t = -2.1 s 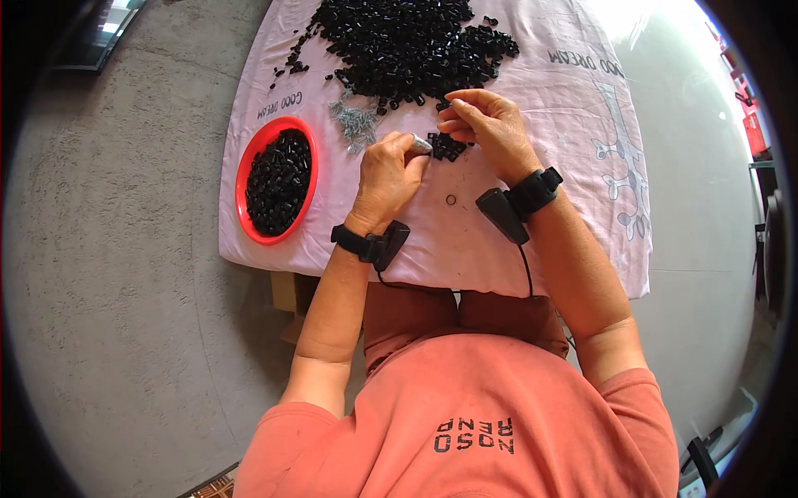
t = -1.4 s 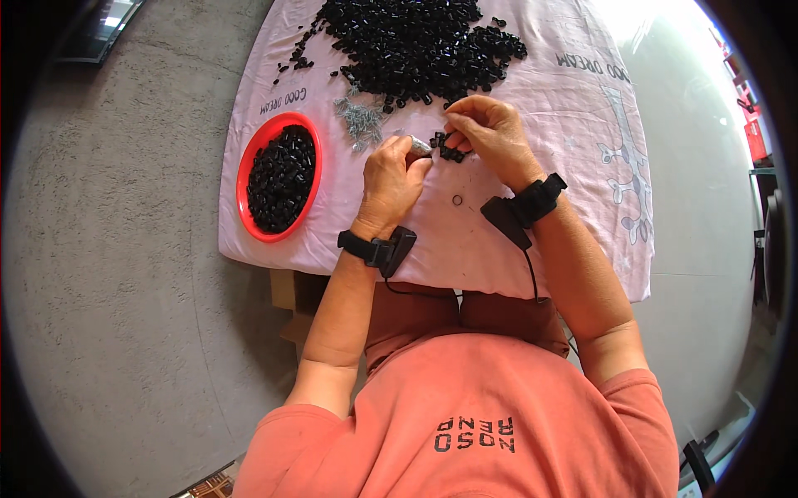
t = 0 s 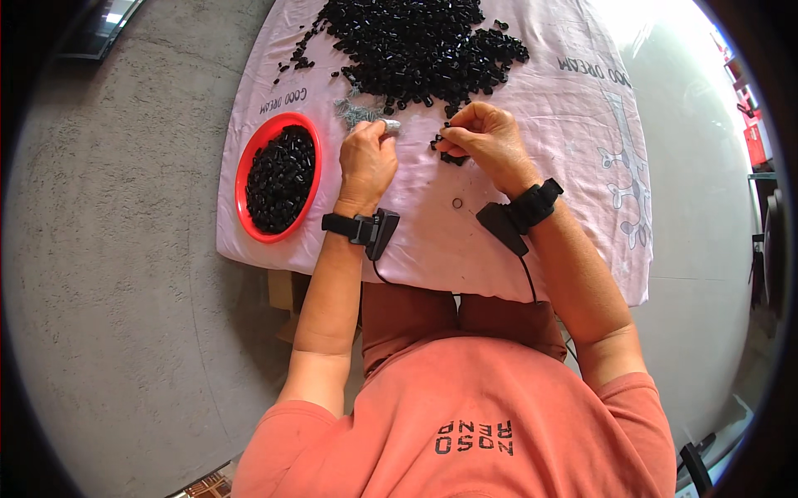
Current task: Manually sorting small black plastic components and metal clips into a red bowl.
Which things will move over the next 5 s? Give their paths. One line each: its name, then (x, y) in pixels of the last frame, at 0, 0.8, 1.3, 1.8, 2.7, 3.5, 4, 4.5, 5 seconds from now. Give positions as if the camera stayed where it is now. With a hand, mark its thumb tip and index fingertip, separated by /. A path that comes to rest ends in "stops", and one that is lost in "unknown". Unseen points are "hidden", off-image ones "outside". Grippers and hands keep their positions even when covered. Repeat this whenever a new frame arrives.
small black plastic component: (445, 126) (431, 135) (426, 143) (429, 139) (426, 139) (426, 139) (439, 125) (449, 108) (467, 95)
left hand: (390, 137)/(388, 130) (402, 140)/(403, 128) (415, 141)/(419, 130) (395, 139)/(397, 136) (410, 140)/(410, 133) (410, 140)/(411, 139) (426, 122)/(428, 118) (433, 150)/(427, 142) (432, 132)/(433, 130)
right hand: (446, 129)/(449, 129) (435, 136)/(430, 136) (430, 145)/(428, 149) (431, 140)/(429, 143) (434, 136)/(423, 138) (432, 139)/(425, 138) (444, 124)/(438, 124) (457, 111)/(450, 107) (474, 97)/(466, 94)

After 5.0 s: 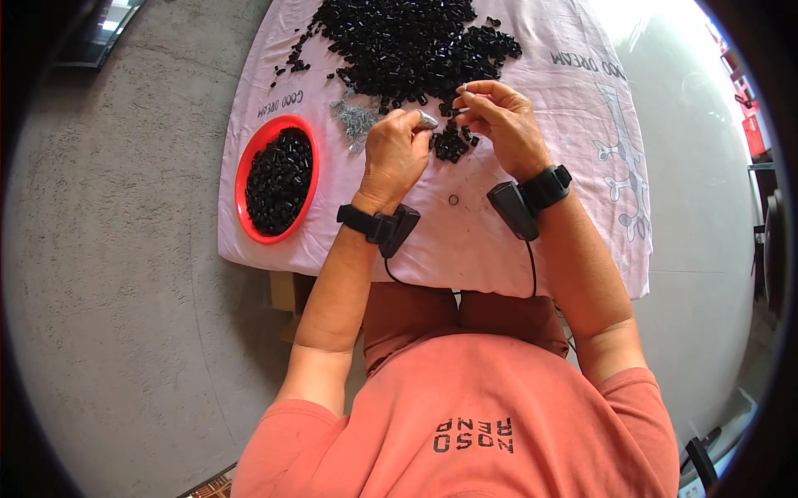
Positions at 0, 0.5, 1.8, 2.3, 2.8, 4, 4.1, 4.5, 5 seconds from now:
small black plastic component: (459, 92) (475, 83) (444, 114) (443, 116) (434, 118) (433, 121) stops
left hand: (426, 131)/(427, 128) (438, 112)/(441, 105) (430, 118)/(431, 116) (434, 110)/(438, 103) (425, 112)/(429, 110) (417, 123)/(429, 119) (417, 123)/(429, 120) (414, 118)/(425, 115) (417, 117)/(426, 113)
right hand: (466, 94)/(458, 91) (481, 84)/(472, 84) (448, 115)/(445, 115) (451, 120)/(446, 119) (440, 120)/(433, 116) (440, 119)/(432, 115) (441, 119)/(432, 115) (437, 125)/(429, 120) (436, 125)/(427, 121)

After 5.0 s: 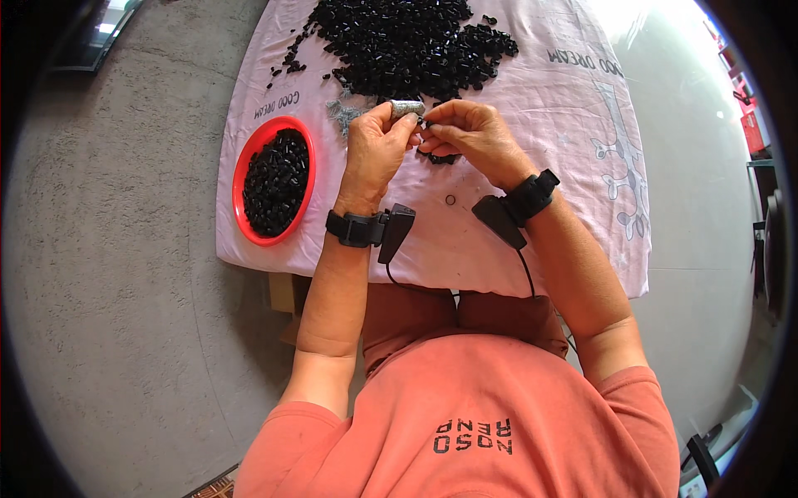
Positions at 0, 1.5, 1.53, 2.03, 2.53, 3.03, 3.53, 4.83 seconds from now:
small black plastic component: (425, 124) (426, 123) (426, 123) (425, 123) (425, 117) (426, 115) (433, 111) (433, 104)
small black plastic component: (420, 121) (421, 120) (421, 120) (421, 120) (422, 114) (422, 111) hidden (428, 99)
left hand: (414, 116)/(422, 113) (415, 116)/(422, 111) (415, 116)/(422, 111) (416, 115)/(421, 112) (418, 112)/(421, 105) (416, 108)/(420, 103) (424, 109)/(424, 106) (421, 101)/(422, 95)
right hand: (432, 124)/(424, 120) (428, 124)/(424, 118) (429, 125)/(424, 118) (429, 123)/(424, 116) (433, 117)/(427, 112) (434, 115)/(430, 112) (439, 110)/(435, 107) (440, 107)/(434, 101)

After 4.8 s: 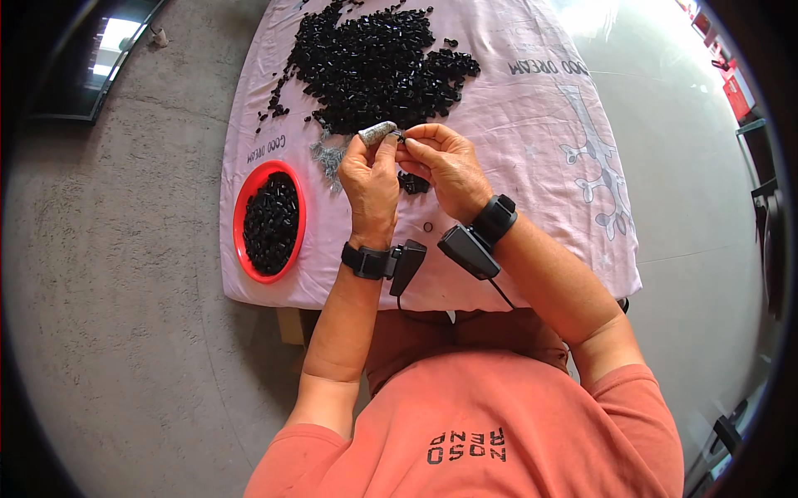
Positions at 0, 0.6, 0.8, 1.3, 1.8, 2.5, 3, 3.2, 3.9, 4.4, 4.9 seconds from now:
small black plastic component: (403, 137) (405, 141) (422, 128) (425, 128) (416, 134) (403, 142) (400, 146) (398, 147) (428, 115) (458, 99) (454, 98)
left hand: (391, 136)/(391, 130) (384, 135)/(384, 128) (392, 142)/(394, 136) (422, 163)/(424, 156) (417, 166)/(414, 162) (392, 142)/(397, 141) (390, 144)/(394, 140) (389, 146)/(393, 140) (383, 155)/(385, 148) (426, 152)/(426, 147) (451, 164)/(451, 163)
right hand: (409, 140)/(404, 134) (411, 140)/(403, 135) (427, 126)/(416, 122) (428, 122)/(415, 122) (421, 126)/(406, 128) (407, 136)/(400, 141) (403, 139)/(399, 143) (402, 143)/(396, 142) (433, 118)/(425, 108) (462, 99)/(457, 92) (458, 99)/(452, 92)

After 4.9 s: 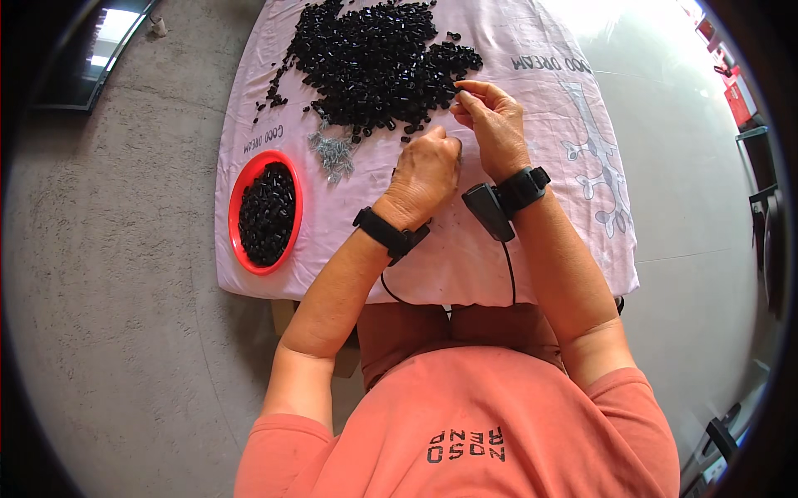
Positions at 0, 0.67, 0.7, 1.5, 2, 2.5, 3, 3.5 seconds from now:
small black plastic component: (456, 91) (409, 135) (409, 135) (405, 136) (402, 143) (405, 140) (400, 145) (398, 153)
left hand: (451, 157)/(451, 156) (397, 139)/(396, 138) (397, 139)/(395, 138) (394, 141)/(393, 137) (391, 147)/(389, 145) (395, 146)/(394, 148) (384, 145)/(381, 145) (384, 149)/(386, 150)
right hand: (460, 91)/(455, 85) (415, 133)/(405, 134) (414, 133)/(406, 134) (412, 133)/(403, 132) (407, 141)/(404, 145) (411, 136)/(406, 140) (406, 144)/(399, 145) (402, 152)/(398, 154)

